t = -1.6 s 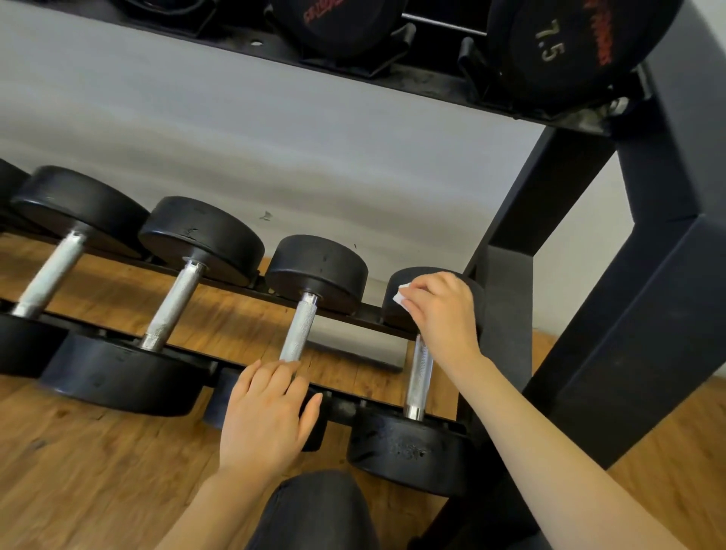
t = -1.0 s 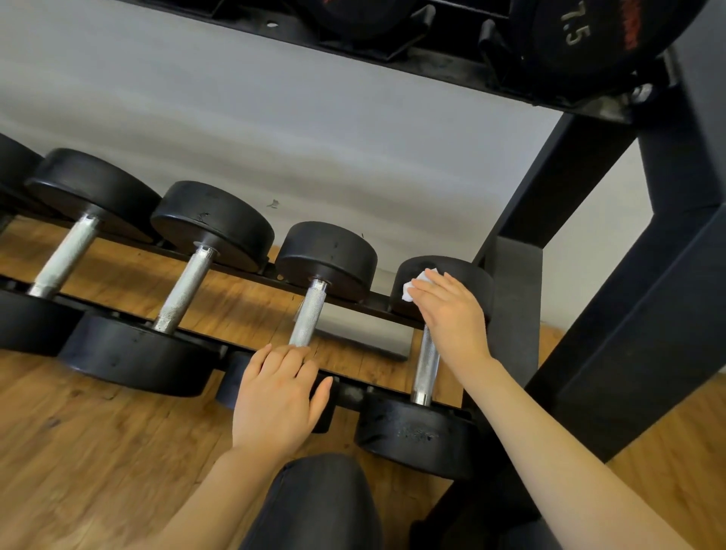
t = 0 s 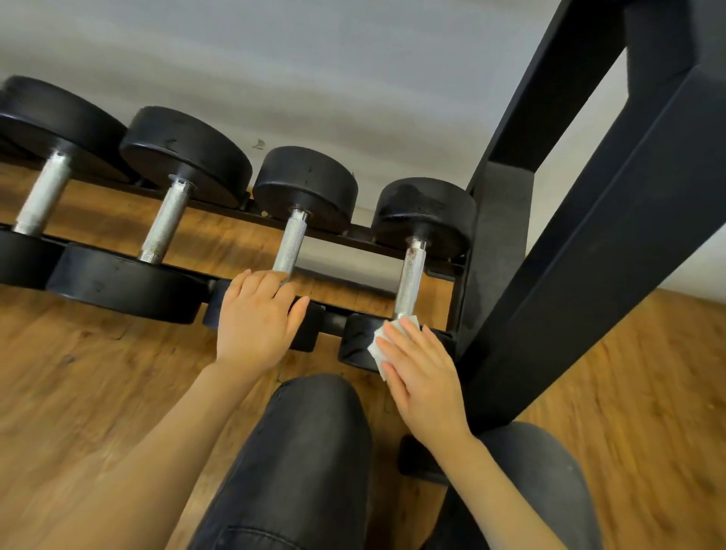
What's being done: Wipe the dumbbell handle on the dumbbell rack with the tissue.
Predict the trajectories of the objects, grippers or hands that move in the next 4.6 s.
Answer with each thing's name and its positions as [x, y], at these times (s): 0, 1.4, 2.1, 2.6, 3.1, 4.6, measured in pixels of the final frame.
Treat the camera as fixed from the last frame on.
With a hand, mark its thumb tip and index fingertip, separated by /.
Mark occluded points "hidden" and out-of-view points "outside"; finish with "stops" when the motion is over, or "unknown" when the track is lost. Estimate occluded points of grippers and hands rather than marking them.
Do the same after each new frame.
white tissue: [386, 342] [282, 227] [291, 220] [292, 221] [291, 229] [295, 233]
left hand: [300, 293]/[284, 293] [178, 249]/[167, 221] [160, 267]/[156, 248] [156, 266]/[154, 252] [155, 266]/[157, 259] [154, 267]/[157, 261]
right hand: [384, 357]/[376, 334] [281, 230]/[284, 218] [296, 239]/[300, 222] [295, 235]/[297, 214] [302, 264]/[296, 229] [306, 269]/[286, 238]

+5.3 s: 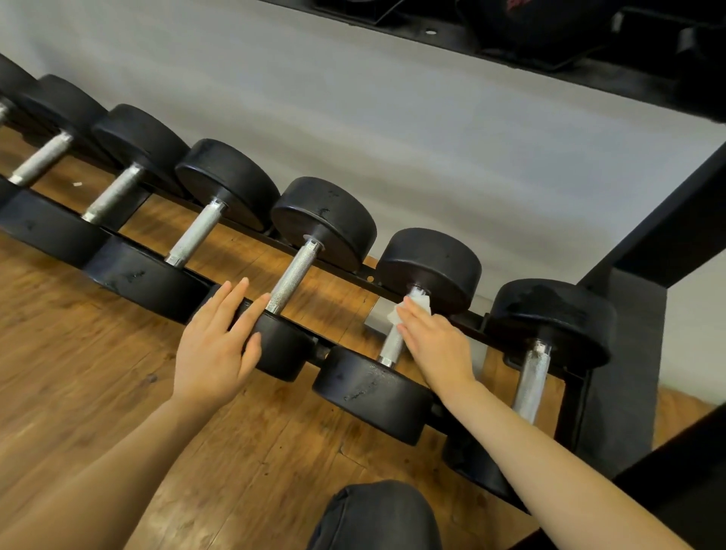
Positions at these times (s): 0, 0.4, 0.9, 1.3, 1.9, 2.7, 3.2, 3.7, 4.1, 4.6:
white tissue: [411, 305] [408, 304] [411, 301] [411, 302] [410, 305] [407, 314] [408, 311] [400, 327] [398, 326] [400, 316]
right hand: [403, 336]/[403, 305] [406, 322]/[410, 303] [415, 309]/[416, 300] [415, 310]/[416, 302] [412, 312]/[414, 304] [408, 322]/[407, 313] [410, 320]/[409, 313] [405, 329]/[402, 320] [403, 329]/[402, 321] [404, 317]/[404, 309]

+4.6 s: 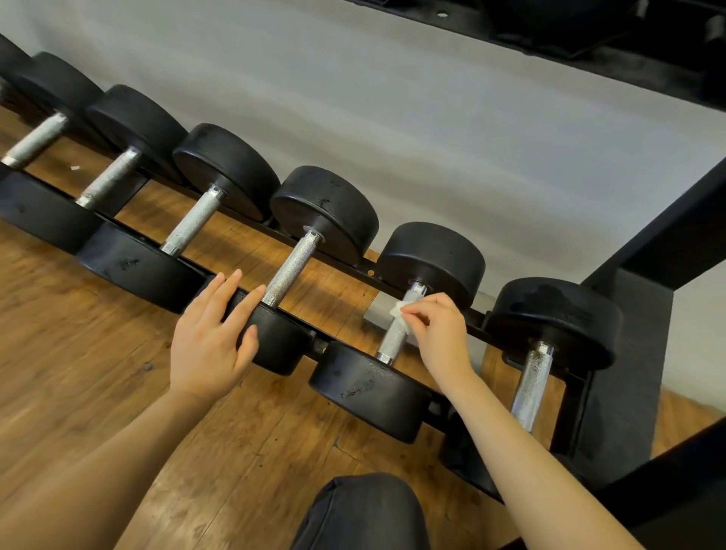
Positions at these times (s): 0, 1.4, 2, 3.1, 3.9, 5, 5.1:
white tissue: [400, 312] [385, 328] [382, 335] [381, 343] [394, 334] [403, 326] [395, 335]
right hand: [404, 313]/[404, 306] [389, 330]/[384, 323] [385, 339]/[381, 332] [388, 352]/[383, 341] [399, 333]/[394, 323] [408, 333]/[405, 323] [401, 344]/[396, 333]

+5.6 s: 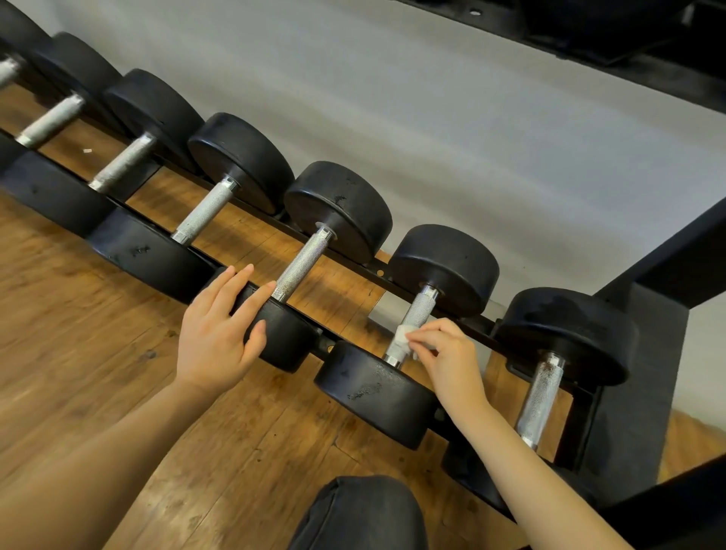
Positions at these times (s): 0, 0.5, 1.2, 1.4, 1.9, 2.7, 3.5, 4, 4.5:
white tissue: [404, 337] [400, 343] [392, 351] [391, 353] [386, 356] [397, 344] [393, 353] [402, 338] [368, 394]
right hand: [410, 345]/[408, 335] [407, 346]/[404, 336] [400, 356]/[390, 345] [402, 350]/[396, 349] [395, 355]/[381, 339] [403, 350]/[407, 349] [402, 355]/[404, 354] [411, 341]/[404, 330] [371, 397]/[363, 387]

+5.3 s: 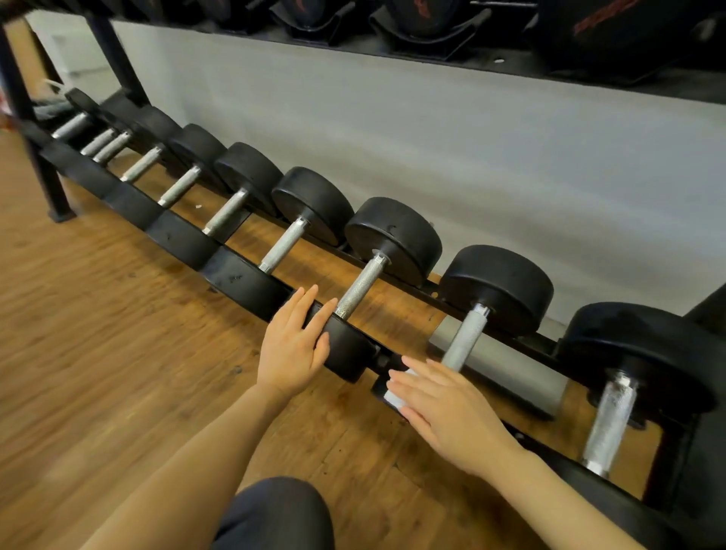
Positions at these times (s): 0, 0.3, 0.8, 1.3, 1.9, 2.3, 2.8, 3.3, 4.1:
white tissue: [396, 396] [388, 356] [361, 276] [361, 272] [369, 271] [361, 272] [359, 277] stops
left hand: [324, 329]/[327, 303] [325, 328]/[330, 303] [282, 274]/[294, 259] [270, 255]/[280, 247] [264, 263]/[268, 255] [262, 262]/[264, 260] stops
right hand: [397, 410]/[385, 387] [389, 360]/[386, 335] [363, 276]/[367, 264] [356, 278]/[360, 273] [378, 292]/[369, 267] [371, 288]/[362, 265] [351, 294]/[360, 266] [350, 290]/[361, 263] [350, 305]/[358, 267]

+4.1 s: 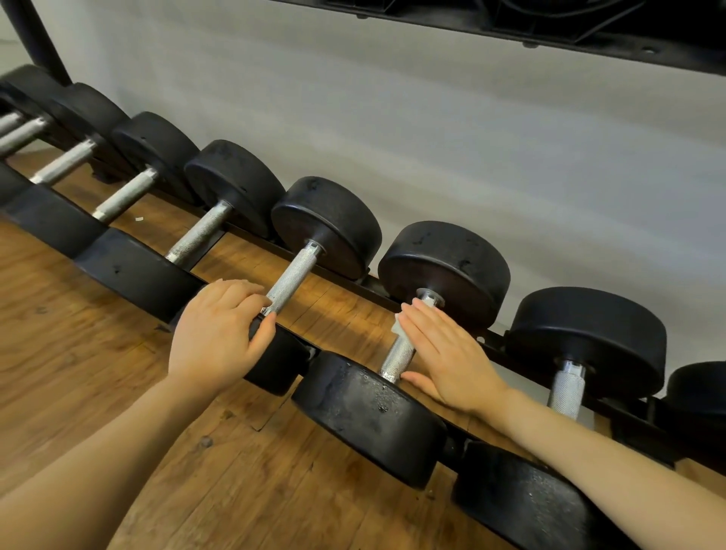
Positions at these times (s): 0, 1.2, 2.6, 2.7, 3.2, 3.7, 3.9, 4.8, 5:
white tissue: [400, 325] [404, 324] [421, 314] [412, 318] [401, 330] [401, 340] [401, 343] [399, 340] [402, 336]
left hand: [272, 311]/[265, 306] [261, 334]/[254, 297] stops
right hand: [397, 366]/[400, 312] [400, 372]/[409, 312] [406, 362]/[429, 305] [407, 362]/[416, 308] [403, 362]/[399, 313] [405, 357]/[392, 321] [407, 350]/[392, 323] [407, 365]/[392, 322] [410, 359]/[398, 316]

